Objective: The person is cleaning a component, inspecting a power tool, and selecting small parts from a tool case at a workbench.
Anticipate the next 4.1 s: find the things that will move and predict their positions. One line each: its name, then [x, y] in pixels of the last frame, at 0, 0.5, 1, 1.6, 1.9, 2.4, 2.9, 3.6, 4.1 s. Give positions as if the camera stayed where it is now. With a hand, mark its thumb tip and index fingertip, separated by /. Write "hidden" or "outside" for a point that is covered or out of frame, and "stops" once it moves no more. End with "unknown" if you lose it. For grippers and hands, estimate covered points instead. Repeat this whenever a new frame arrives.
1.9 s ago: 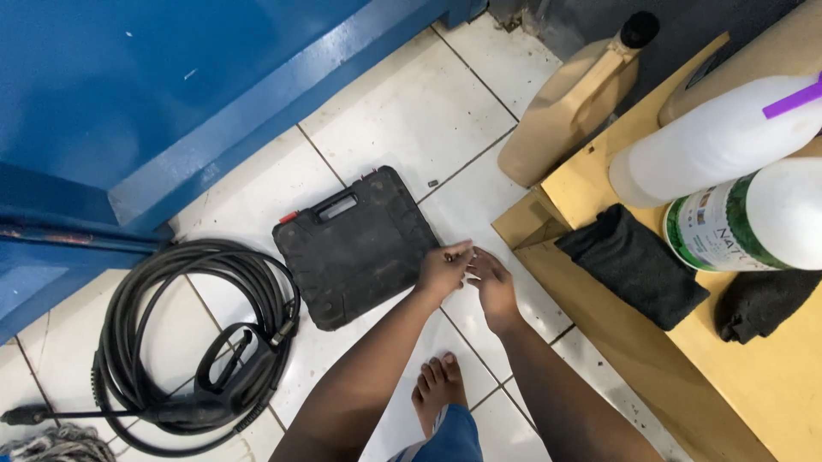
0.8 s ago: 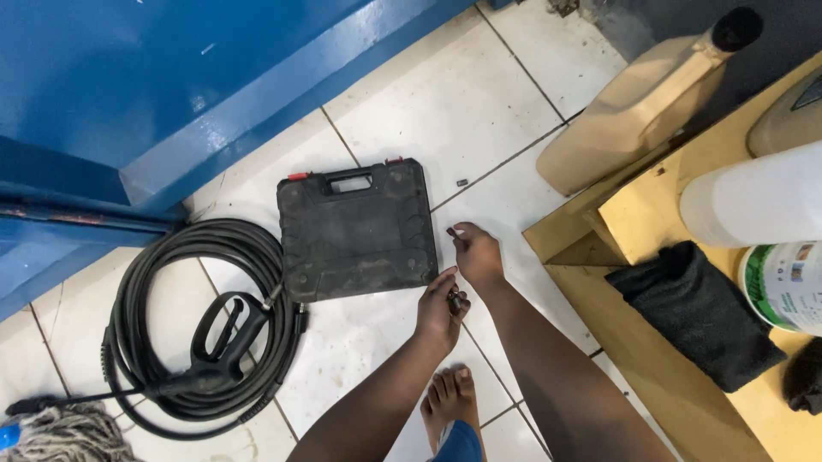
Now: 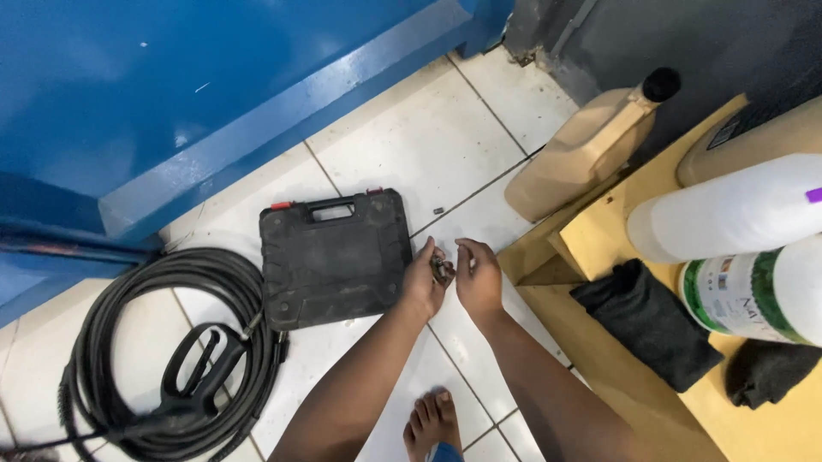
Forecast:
bunch of metal sockets and bits: [442, 269] [437, 260] [433, 256] [449, 283] [476, 326] hidden hidden outside outside
left hand: [430, 236]/[439, 256] [432, 226]/[440, 244] [419, 225]/[430, 237] [434, 253]/[443, 273] [462, 285]/[471, 310] [548, 349]/[548, 372] outside outside outside
right hand: [463, 250]/[456, 242] [445, 215]/[440, 218] [450, 228]/[450, 223] [470, 281]/[468, 268] [498, 314]/[483, 298] [592, 406]/[546, 380] outside outside outside

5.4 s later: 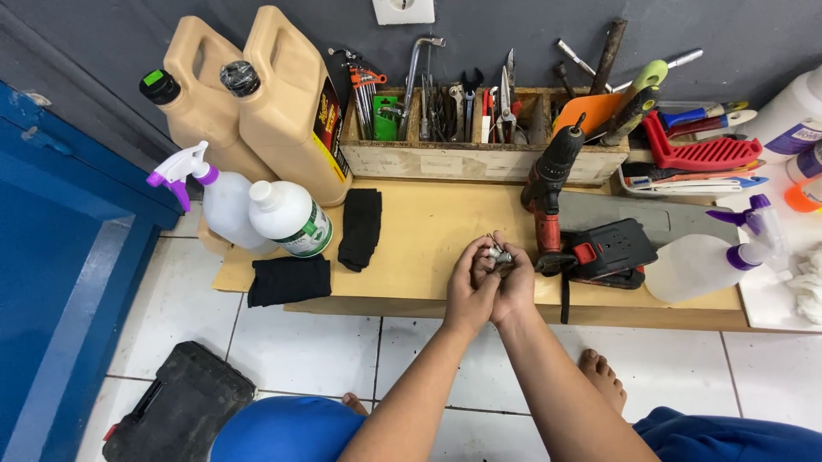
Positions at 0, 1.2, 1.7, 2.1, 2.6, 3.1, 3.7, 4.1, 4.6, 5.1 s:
black plastic tool case: [180, 408] [180, 408] [180, 408] [180, 408] [180, 408] [180, 408] [172, 425] [187, 419] [212, 418] [211, 425]
bunch of metal sockets and bits: [497, 257] [487, 265] [423, 284] [393, 297] [256, 350] [206, 407] [222, 412] [237, 398] hidden hidden
left hand: [496, 276]/[488, 239] [475, 263]/[469, 246] [396, 267]/[410, 255] [375, 288]/[382, 268] [250, 332]/[265, 333] [189, 392]/[216, 386] outside outside outside outside
right hand: [505, 246]/[495, 235] [496, 245]/[493, 257] [431, 258]/[428, 271] [382, 280]/[381, 294] [233, 338]/[238, 349] [167, 405]/[175, 411] [201, 394]/[209, 393] [220, 380]/[224, 386] [255, 368]/[259, 372] [255, 378]/[256, 385]

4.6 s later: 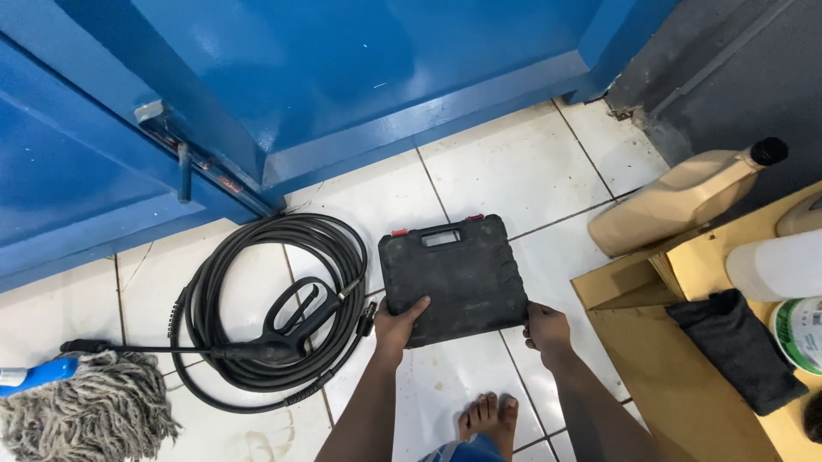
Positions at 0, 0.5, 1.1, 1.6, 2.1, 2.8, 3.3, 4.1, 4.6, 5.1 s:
black plastic tool case: [453, 281] [468, 297] [536, 302] [641, 333] outside outside outside outside outside outside
left hand: [435, 296]/[400, 296] [424, 314]/[416, 305] [473, 307]/[455, 288] [546, 322]/[529, 315] [801, 435]/[696, 375] outside outside outside outside outside
right hand: [534, 310]/[523, 311] [559, 339]/[540, 335] [665, 402]/[639, 430] outside outside outside outside outside outside outside

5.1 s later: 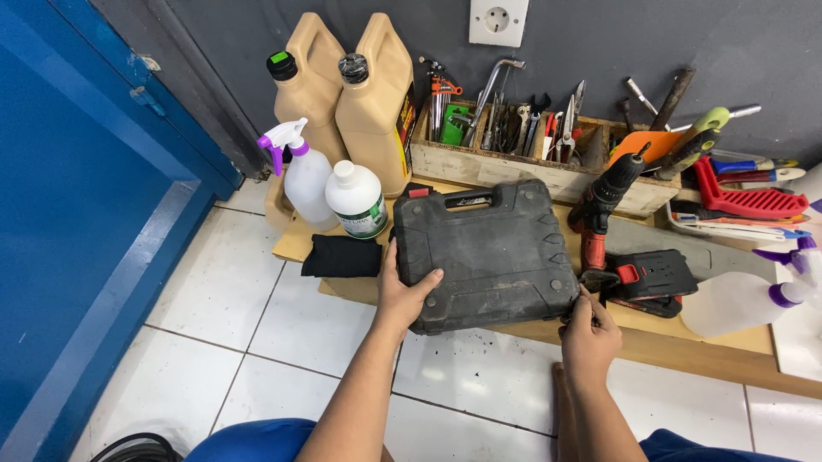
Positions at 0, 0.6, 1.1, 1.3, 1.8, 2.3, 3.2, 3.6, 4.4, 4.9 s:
black plastic tool case: [484, 257] [490, 257] [502, 255] [502, 257] [494, 258] [493, 260] [487, 267] [487, 266] [477, 263] [483, 254]
bunch of metal sockets and bits: hidden hidden hidden hidden hidden hidden [575, 329] [573, 333] [538, 329] [548, 303]
left hand: [438, 278]/[401, 239] [508, 206]/[494, 186] [549, 177]/[524, 188] [547, 174]/[534, 188] [523, 178]/[513, 188] [526, 176]/[515, 183] [525, 180]/[513, 182] [519, 166]/[509, 161] [502, 171]/[494, 188] [519, 175]/[493, 160]
right hand: [584, 301]/[576, 290] [587, 310]/[582, 297] [594, 311]/[585, 304] [593, 311]/[585, 302] [591, 313]/[585, 304] [590, 310]/[586, 298] [603, 312]/[593, 303] [601, 316]/[594, 307] [562, 305]/[547, 306] [565, 271]/[557, 279]

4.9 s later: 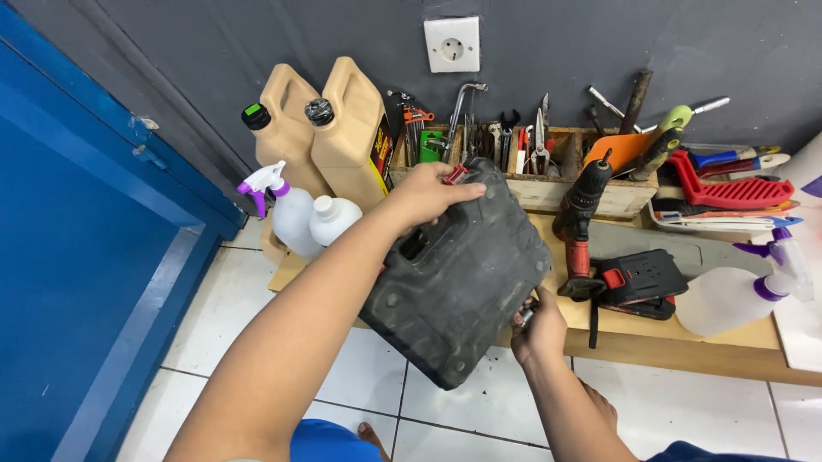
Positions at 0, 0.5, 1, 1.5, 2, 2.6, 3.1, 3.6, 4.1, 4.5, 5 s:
black plastic tool case: [456, 273] [466, 253] [469, 268] [500, 261] stops
bunch of metal sockets and bits: [527, 314] hidden hidden hidden hidden hidden hidden [631, 347] [467, 285] [463, 270] [459, 269]
left hand: [476, 194]/[455, 182] [471, 144]/[464, 151] [516, 195]/[512, 188] [537, 353]/[540, 284] [543, 348]/[535, 301] [545, 349]/[541, 302] [550, 351]/[536, 300] [531, 358]/[527, 315] [426, 267]/[436, 262] [422, 258]/[443, 253] [442, 251]/[448, 250]
right hand: [539, 281]/[533, 290] [531, 290]/[524, 282] [540, 292]/[533, 286] [555, 294]/[544, 290] [579, 299]/[570, 294] [614, 277]/[601, 271] [642, 278]/[625, 270] [661, 292]/[650, 268] [474, 262]/[463, 262] [479, 249]/[464, 247] [471, 252]/[463, 242]

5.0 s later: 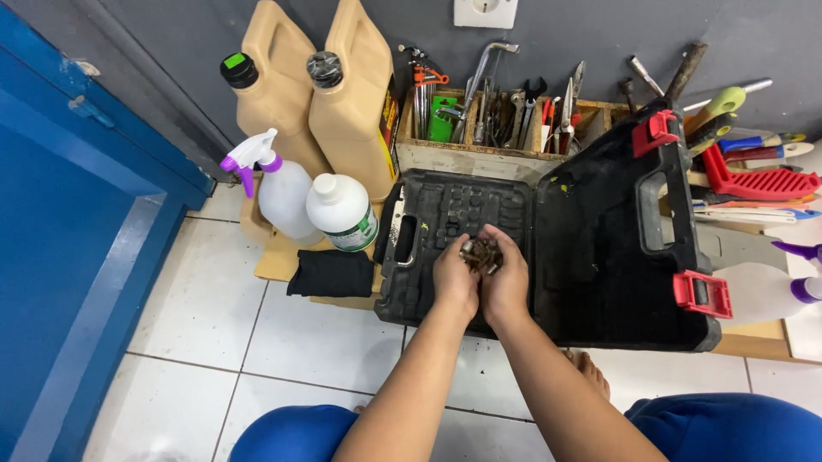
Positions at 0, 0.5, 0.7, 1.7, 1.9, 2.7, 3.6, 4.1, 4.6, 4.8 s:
narrow folded black cloth: hidden hidden hidden hidden hidden [377, 232] [383, 222] [403, 236] [409, 209] [407, 206]
left hand: [462, 234]/[465, 231] [469, 245]/[467, 232] [466, 252]/[462, 230] [473, 289]/[475, 252] [465, 288]/[468, 255] [371, 267]/[363, 256] [372, 238]/[369, 239] [370, 223]/[374, 230] [396, 217]/[393, 213] [402, 244]/[379, 210]
right hand: [500, 239]/[489, 226] [507, 246]/[491, 223] [509, 247]/[492, 221] [476, 269]/[472, 263] [471, 279]/[470, 276] [434, 312]/[446, 302] [439, 332]/[447, 322] [436, 333]/[447, 313] [408, 198]/[429, 187] [412, 216]/[430, 197]

